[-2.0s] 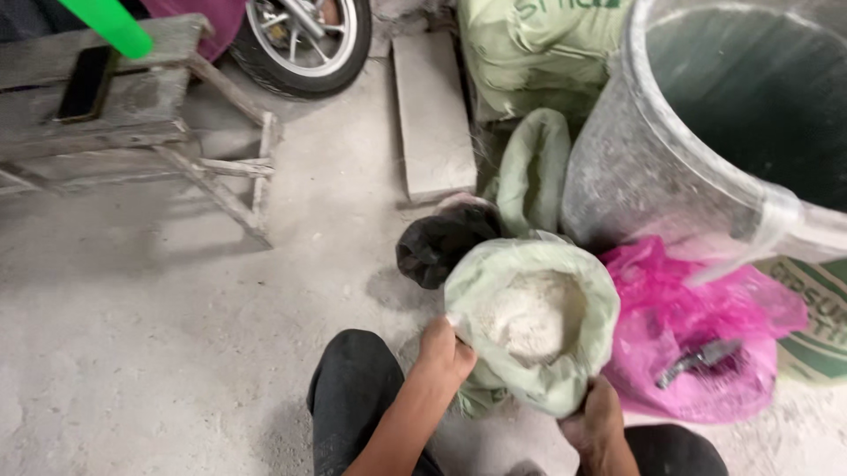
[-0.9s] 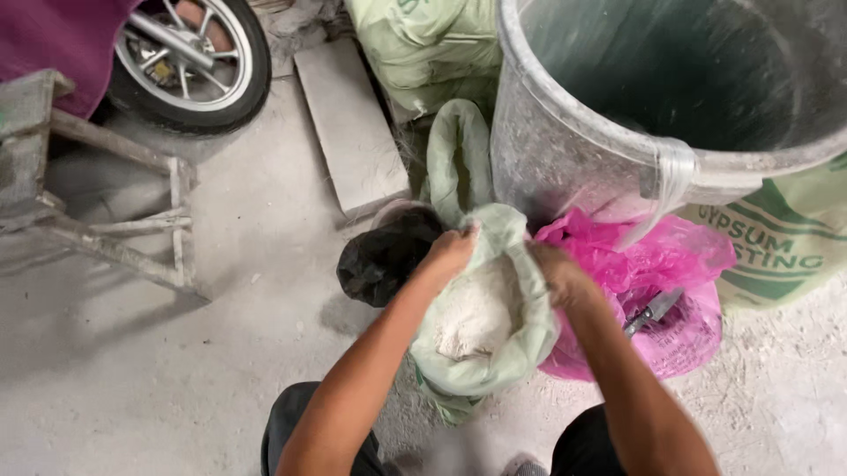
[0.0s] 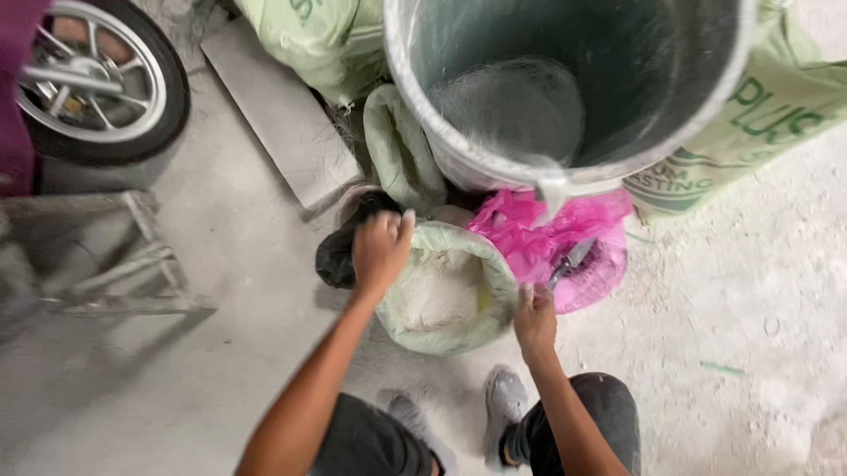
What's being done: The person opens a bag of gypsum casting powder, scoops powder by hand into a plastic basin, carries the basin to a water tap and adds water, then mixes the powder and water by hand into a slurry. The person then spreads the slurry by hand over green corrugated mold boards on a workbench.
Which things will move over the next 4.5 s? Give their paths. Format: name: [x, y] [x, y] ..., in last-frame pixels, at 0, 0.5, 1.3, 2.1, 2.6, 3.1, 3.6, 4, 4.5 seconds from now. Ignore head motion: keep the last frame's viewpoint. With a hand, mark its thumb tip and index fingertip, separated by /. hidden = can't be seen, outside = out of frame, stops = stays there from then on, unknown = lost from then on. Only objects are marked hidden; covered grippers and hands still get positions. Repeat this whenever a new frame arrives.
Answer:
open light green sack of gypsum powder: [443, 287] [435, 341] stops
left hand: [418, 224]/[403, 232] outside/[750, 471] outside outside outside outside outside outside outside
right hand: [531, 286]/[523, 281] [674, 464]/[656, 425] outside outside outside outside outside outside outside

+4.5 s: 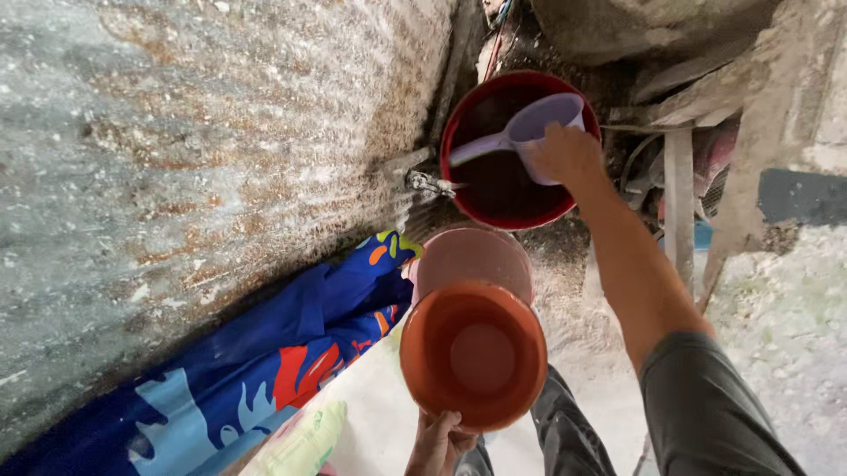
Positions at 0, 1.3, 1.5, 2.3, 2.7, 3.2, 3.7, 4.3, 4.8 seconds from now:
orange plastic basin: [472, 356] [474, 353] [475, 350] [470, 299] [458, 299] [445, 336] [438, 365] [448, 362] [449, 364]
lavender plastic water dipper: [545, 135] [517, 140] [507, 146] [518, 165] [519, 221] [495, 272] [482, 315] [560, 163] [533, 152]
left hand: [457, 412]/[449, 382] [461, 418]/[449, 378] [459, 409]/[448, 381] [462, 339]/[450, 314] [455, 326]/[432, 297] [441, 357]/[425, 327] [440, 384]/[432, 363] [441, 396]/[434, 374] [439, 406]/[438, 392]
right hand: [530, 145]/[553, 136] [530, 181]/[540, 168] [515, 171]/[532, 173] [540, 194]/[557, 205] [542, 249]/[571, 254] [521, 310]/[543, 305] [518, 360]/[527, 350] [559, 221]/[576, 204] [541, 189]/[550, 183]

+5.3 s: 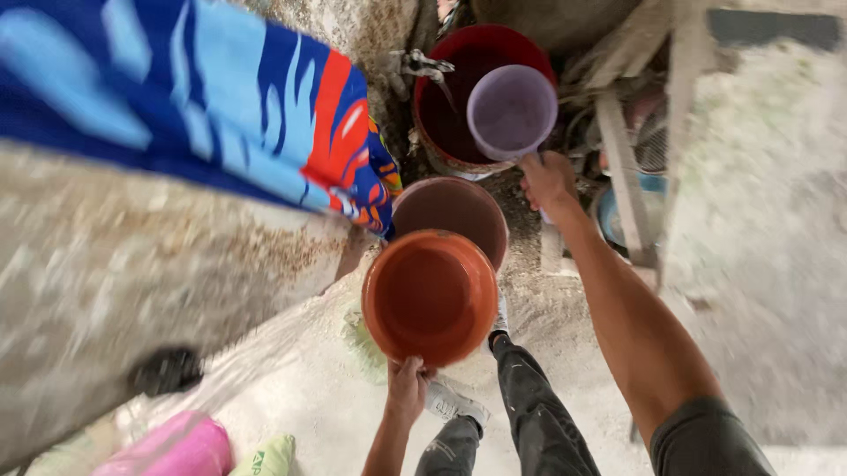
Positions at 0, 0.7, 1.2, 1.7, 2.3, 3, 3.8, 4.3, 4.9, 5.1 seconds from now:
orange plastic basin: [429, 299] [429, 292] [430, 291] [430, 292] [427, 298] [415, 355] outside [181, 465] [196, 441] [186, 457]
lavender plastic water dipper: [512, 112] [509, 239] [502, 248] [500, 250] [493, 114] [477, 118] hidden hidden hidden hidden
left hand: [422, 349]/[410, 330] [426, 335]/[413, 315] [424, 341]/[409, 318] [422, 344]/[409, 322] [419, 350]/[409, 331] [385, 391]/[387, 397] outside outside [228, 449]/[240, 451] outside/[253, 472]
right hand: [524, 156]/[526, 173] [532, 294]/[549, 288] [517, 308]/[535, 298] [513, 313]/[529, 304] [504, 154]/[505, 153] [427, 294]/[442, 287] [268, 412]/[283, 396] [169, 419]/[183, 403] [170, 425]/[173, 406] [151, 469]/[170, 449]

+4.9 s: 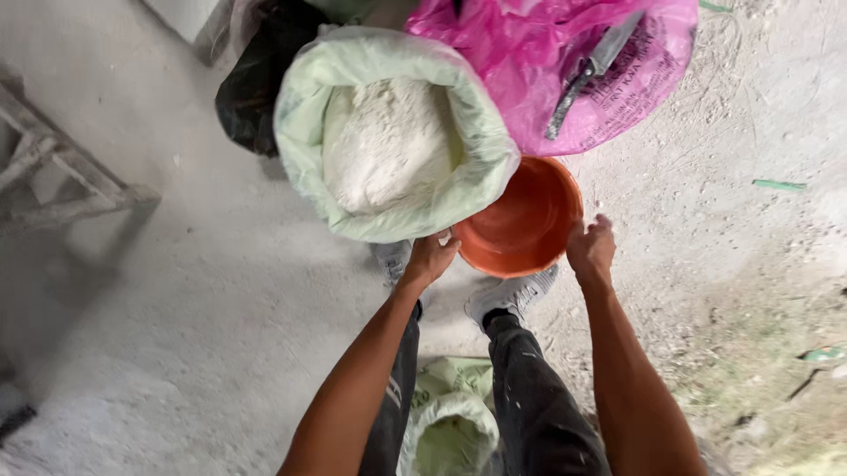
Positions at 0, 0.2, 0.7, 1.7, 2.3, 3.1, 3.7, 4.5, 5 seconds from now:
open light green sack of gypsum powder: [390, 139] [390, 139] [405, 146] [412, 129] [397, 109] [383, 100] [389, 99] [396, 103] [387, 89]
left hand: [467, 231]/[450, 216] [402, 241]/[411, 229] [343, 166]/[352, 198] [377, 207]/[384, 195] [379, 199]/[380, 187] [359, 174]/[354, 141] [351, 187]/[356, 154] [359, 182]/[363, 147] [362, 171]/[362, 137]
right hand: [573, 197]/[591, 200] [548, 169]/[544, 170] [457, 206]/[479, 194] [395, 149]/[375, 80] [381, 173]/[365, 147] [371, 67]/[355, 99] [537, 144]/[500, 155] [530, 125]/[538, 99] [355, 104]/[341, 76]

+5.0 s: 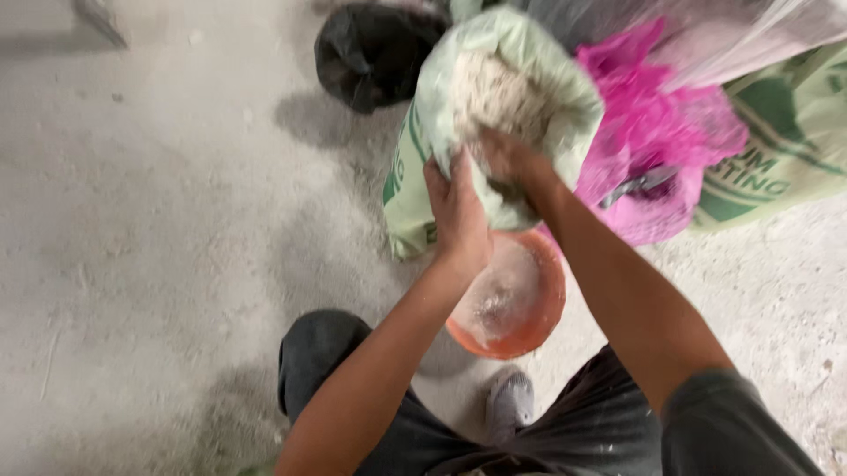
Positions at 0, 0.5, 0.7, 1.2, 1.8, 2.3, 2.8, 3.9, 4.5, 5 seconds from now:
right hand: [449, 127]/[446, 107] [505, 126]/[487, 117] [557, 142]/[537, 131] [508, 273]/[495, 262] [493, 284]/[487, 270] [514, 131]/[513, 136] [459, 171]/[446, 148] [541, 255]/[521, 249] [503, 262]/[495, 266] [529, 113]/[525, 105]

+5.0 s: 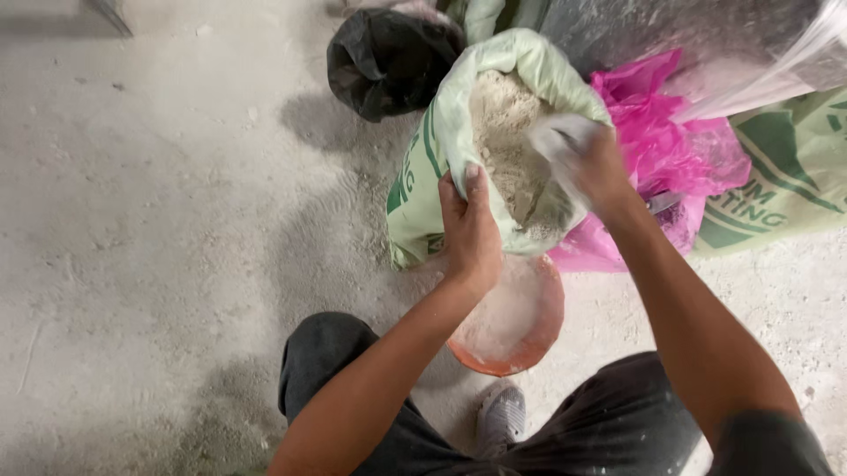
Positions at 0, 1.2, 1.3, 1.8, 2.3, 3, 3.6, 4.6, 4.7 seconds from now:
right hand: [542, 133]/[538, 125] [570, 118]/[545, 110] [593, 131]/[558, 121] [570, 266]/[528, 258] [501, 288]/[494, 269] [528, 136]/[524, 127] [498, 174]/[484, 178] [533, 281]/[526, 282] [511, 295]/[502, 296]

